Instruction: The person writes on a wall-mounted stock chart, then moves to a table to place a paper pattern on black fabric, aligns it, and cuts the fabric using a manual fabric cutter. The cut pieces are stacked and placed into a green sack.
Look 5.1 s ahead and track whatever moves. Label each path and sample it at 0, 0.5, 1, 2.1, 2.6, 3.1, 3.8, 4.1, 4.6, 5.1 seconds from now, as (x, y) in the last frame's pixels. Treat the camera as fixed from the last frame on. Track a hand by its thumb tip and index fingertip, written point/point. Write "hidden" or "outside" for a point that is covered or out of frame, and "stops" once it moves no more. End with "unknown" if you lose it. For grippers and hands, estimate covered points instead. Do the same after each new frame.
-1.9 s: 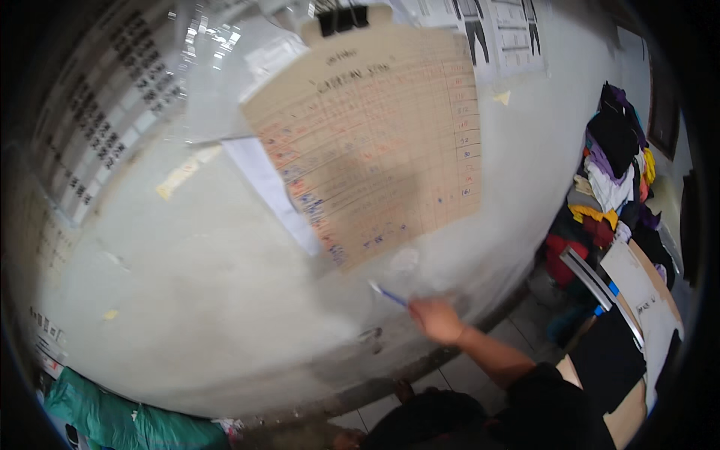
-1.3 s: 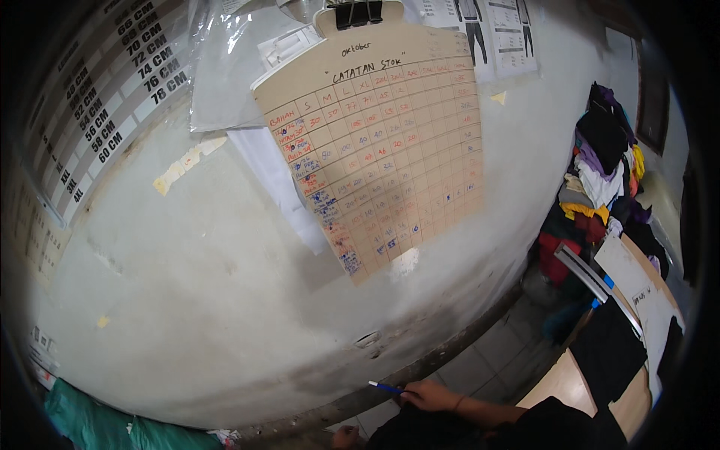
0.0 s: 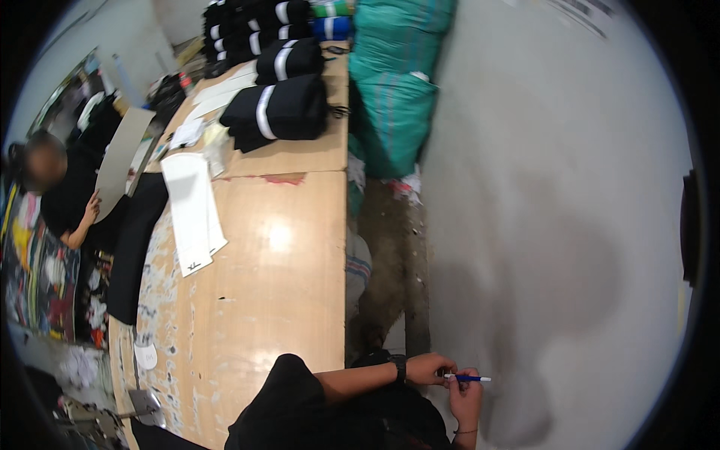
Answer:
blue and white pen: (467, 378) (405, 283) (391, 187) (316, 186) (269, 214) (264, 219) stops
white sleeve pattern marked M: (122, 163) (122, 163) (122, 163) (122, 163) (122, 163) (122, 163) (122, 163) (122, 163) outside (292, 448)
left hand: (444, 383)/(452, 372) (397, 301)/(397, 293) (387, 213)/(383, 214) (308, 295)/(287, 320) (317, 287)/(291, 308) outside outside outside outside outside
right hand: (451, 378)/(456, 377) (397, 296)/(402, 291) (393, 184)/(399, 188) (324, 174)/(325, 175) (301, 221)/(304, 221) (279, 383)/(264, 372) (281, 392)/(268, 385) (266, 443)/(259, 437) outside outside/(314, 445)

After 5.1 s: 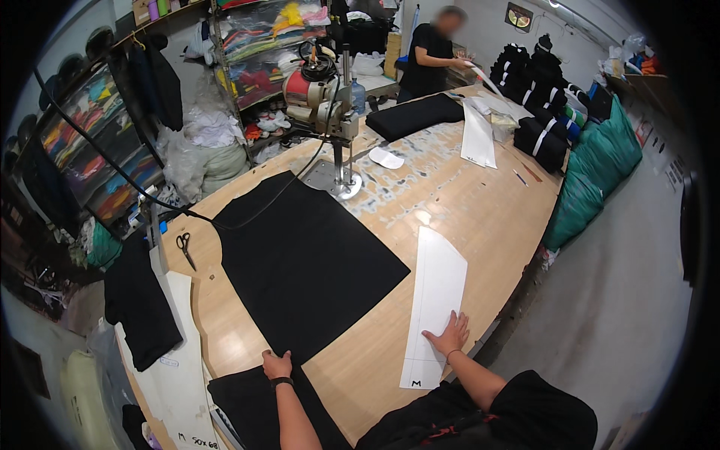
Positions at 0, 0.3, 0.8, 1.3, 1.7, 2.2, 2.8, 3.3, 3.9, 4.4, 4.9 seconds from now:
white sleeve pattern marked M: (434, 304) (450, 305) (465, 310) (415, 298) (342, 338) (330, 299) (321, 297) (295, 272) (288, 277) stops
left hand: (289, 353)/(269, 352) (287, 350)/(273, 352) (291, 354)/(275, 352) (355, 331)/(362, 329) (346, 333)/(361, 322) (368, 320)/(344, 309) (320, 343)/(292, 338) (270, 302)/(255, 297) (269, 313)/(261, 311) (311, 392)/(305, 391) (311, 408)/(306, 408)
right hand: (424, 334)/(455, 313) (437, 334)/(472, 317) (457, 331)/(487, 329) (431, 284)/(439, 270) (365, 321)/(364, 307) (368, 313)/(360, 318) (375, 284)/(385, 265) (332, 256)/(346, 241) (332, 271)/(337, 260) (434, 441)/outside outside

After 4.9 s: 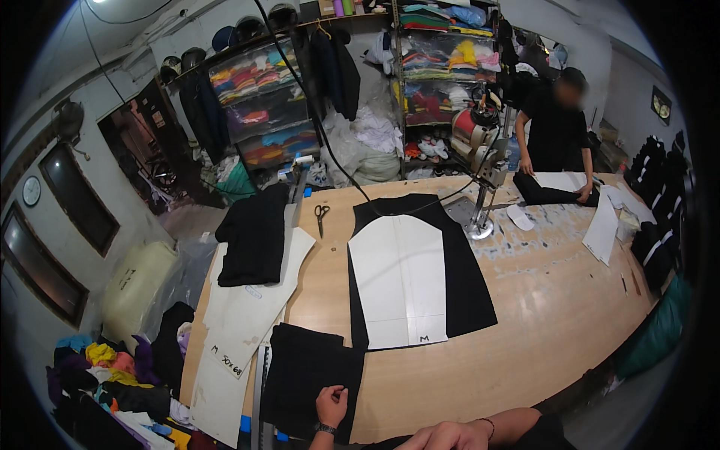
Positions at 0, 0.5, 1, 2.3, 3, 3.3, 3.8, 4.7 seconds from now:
left hand: (345, 391)/(341, 389) (349, 391)/(346, 391) (351, 391)/(348, 389) (356, 394)/(354, 391) (359, 394)/(357, 391) (361, 395)/(358, 392) (341, 395)/(337, 392) (302, 396)/(284, 393)
right hand: outside (407, 436)/(394, 440) outside outside outside outside outside (308, 433)/(304, 442)

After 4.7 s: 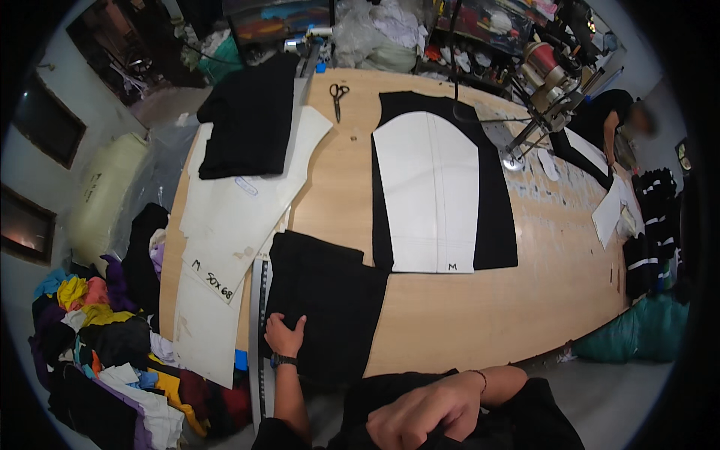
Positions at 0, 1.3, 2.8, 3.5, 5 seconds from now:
folded black fabric piece: (326, 306) (309, 300) (315, 304) (257, 330) (257, 330)
left hand: (303, 319)/(282, 315) (315, 350)/(297, 341) (312, 349)/(300, 352) (234, 328)/(224, 322) (561, 270)/(557, 253)
right hand: outside (343, 289)/(341, 275) (357, 270)/(360, 256) (371, 371)/(370, 361) (600, 346)/(598, 346)

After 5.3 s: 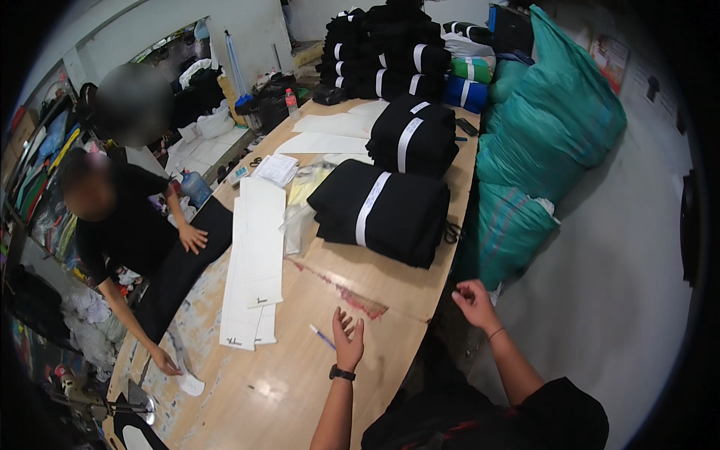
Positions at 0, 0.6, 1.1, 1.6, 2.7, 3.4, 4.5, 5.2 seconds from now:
white sleeve pattern marked M: (135, 439) (135, 439) (135, 439) (135, 439) (135, 439) outside outside outside
black shirt body fabric stack: (137, 422) (137, 422) (137, 422) (137, 422) (137, 422) outside outside outside
left hand: (358, 323)/(337, 310) (338, 254)/(341, 262) (348, 301)/(335, 313) (402, 346)/(368, 366) outside outside outside outside
right hand: (455, 294)/(460, 288) (433, 232)/(431, 224) (405, 197)/(405, 203) (381, 150)/(379, 149) outside outside outside outside

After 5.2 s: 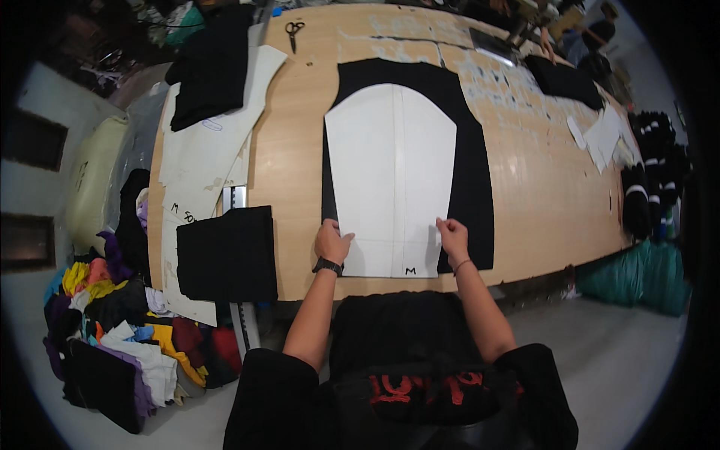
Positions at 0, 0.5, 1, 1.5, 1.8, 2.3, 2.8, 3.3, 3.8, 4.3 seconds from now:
right hand: (437, 219)/(438, 231) (440, 214)/(444, 222) (442, 219)/(446, 226) (443, 221)/(447, 227) (444, 222)/(448, 228) (443, 229)/(444, 230) (437, 239)/(437, 234) (438, 245)/(454, 248) (438, 247)/(454, 246) (400, 266)/(406, 223)

